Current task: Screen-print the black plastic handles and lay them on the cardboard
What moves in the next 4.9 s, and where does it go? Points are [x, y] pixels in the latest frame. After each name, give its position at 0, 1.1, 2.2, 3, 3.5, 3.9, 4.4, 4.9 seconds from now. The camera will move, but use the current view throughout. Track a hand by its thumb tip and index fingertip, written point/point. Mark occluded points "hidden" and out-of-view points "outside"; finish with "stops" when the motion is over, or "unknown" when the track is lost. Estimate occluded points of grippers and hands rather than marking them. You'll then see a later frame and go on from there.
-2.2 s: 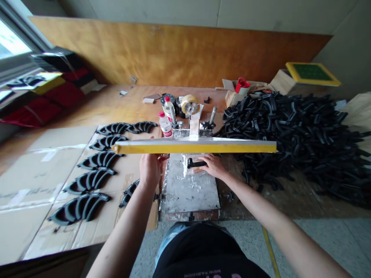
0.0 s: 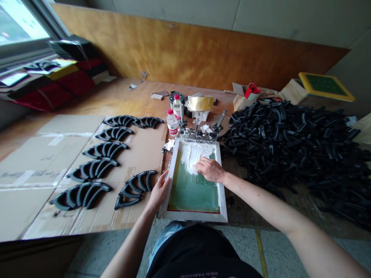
screen-printing frame: [195, 180] [208, 145] [174, 135] stops
small wooden squeegee: [200, 166] [203, 130] stops
black plastic handle: [149, 179] hidden [141, 176] [141, 176] [142, 174] [147, 168] [145, 166] [147, 153]
black plastic handle: [141, 181] [141, 181] [141, 181] [139, 183] [139, 180] [142, 173] [140, 171] [140, 155]
black plastic handle: [135, 185] [135, 185] [135, 185] [135, 185] [131, 189] [133, 183] [131, 178] [133, 158]
black plastic handle: [130, 192] [130, 192] [130, 192] [119, 201] [119, 197] [121, 191] [122, 186] [124, 161]
black plastic handle: [126, 202] [126, 202] [126, 202] [115, 210] [116, 205] [118, 198] [117, 193] [117, 166]
black plastic handle: hidden [200, 164] [112, 221] [66, 219] stops
left hand: [171, 178]/[169, 172] [159, 133]/[167, 133] [123, 215]/[130, 216] [129, 203]/[129, 200] [131, 200]/[131, 197] [133, 193]/[132, 190] [131, 192]/[133, 190] [130, 170]/[131, 167]
right hand: [200, 167]/[199, 169] [212, 159]/[211, 156] [143, 184]/[145, 181] [138, 186]/[145, 179] [141, 184]/[147, 178] [145, 178]/[151, 173] [137, 193]/[135, 182] [136, 169]/[137, 164]

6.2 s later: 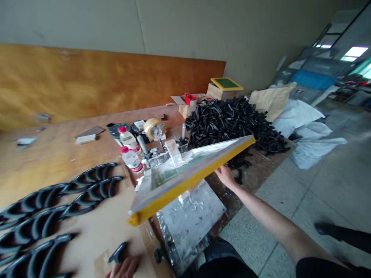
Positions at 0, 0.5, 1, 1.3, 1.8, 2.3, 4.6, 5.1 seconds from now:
screen-printing frame: [188, 171] [188, 171] [188, 171] [188, 171] [192, 164] [204, 202] [183, 163] [183, 163]
black plastic handle: hidden [240, 162] [239, 161] [200, 177] [185, 185] hidden hidden hidden
black plastic handle: hidden hidden hidden hidden hidden hidden [223, 168] [191, 181]
right hand: [214, 168]/[212, 166] [238, 162]/[240, 161] [233, 162]/[232, 161] [203, 178]/[198, 177] [184, 196]/[175, 187] [199, 152]/[196, 147] [227, 168]/[223, 166] [194, 181]/[190, 181]

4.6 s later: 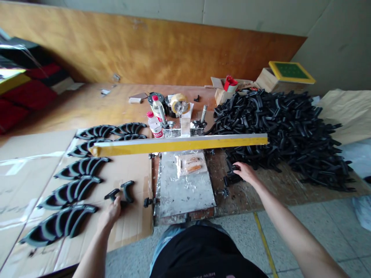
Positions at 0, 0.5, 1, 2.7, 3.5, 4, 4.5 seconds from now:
screen-printing frame: [183, 143] [183, 143] [188, 179] [188, 146] [194, 142] [194, 142] [188, 180]
black plastic handle: [233, 168] [190, 164] hidden [187, 164] [149, 182] [116, 198] [116, 198]
black plastic handle: hidden hidden hidden hidden [220, 157] [187, 163] hidden
right hand: [238, 170]/[235, 166] [196, 165]/[192, 163] [210, 149]/[207, 147] [197, 161]/[197, 155] [218, 161]/[220, 151] [191, 167]/[188, 164] [209, 147]/[207, 142]

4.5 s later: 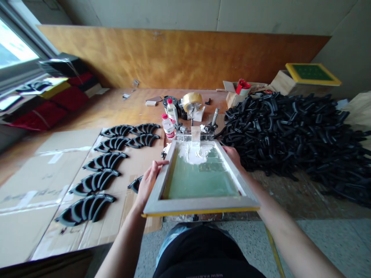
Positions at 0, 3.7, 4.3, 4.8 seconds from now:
small wooden squeegee: [196, 134] [196, 134] [197, 166] [195, 154]

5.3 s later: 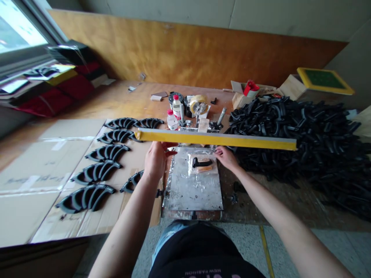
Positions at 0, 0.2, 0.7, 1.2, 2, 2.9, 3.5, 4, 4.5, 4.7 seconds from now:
screen-printing frame: [212, 140] [216, 143] [216, 143] [216, 143] [216, 143] [216, 143] [216, 143] [216, 143] [202, 174] [201, 181]
black plastic handle: [151, 176] [151, 176] [151, 176] [151, 176] [151, 176] [150, 166] [154, 144] [153, 147] stops
black plastic handle: [144, 178] [144, 178] [144, 178] [144, 178] [144, 178] [142, 168] [146, 145] [145, 148] stops
black plastic handle: [134, 181] [134, 181] [134, 181] [134, 181] [134, 181] [131, 172] [138, 145] [139, 149] stops
black plastic handle: [127, 188] [127, 188] [127, 188] [127, 188] [127, 188] [123, 177] [130, 148] [133, 150] stops
black plastic handle: [202, 163] [199, 162] [123, 200] [123, 198] [122, 195] [118, 185] [124, 152] [128, 154] stops
black plastic handle: [239, 188] [239, 188] [240, 188] [238, 179] [198, 163] [201, 162] [201, 162] [196, 167] hidden hidden
left hand: [159, 136]/[167, 134] [180, 158]/[185, 160] [126, 198]/[138, 200] unknown
right hand: [216, 152]/[216, 149] [201, 169]/[201, 166] [249, 191]/[242, 184] [244, 185]/[243, 184] [202, 168]/[200, 162] [148, 179]/[148, 174] [146, 158]/[147, 151] [191, 171]/[189, 161] [237, 156]/[232, 153] [217, 145]/[219, 133]

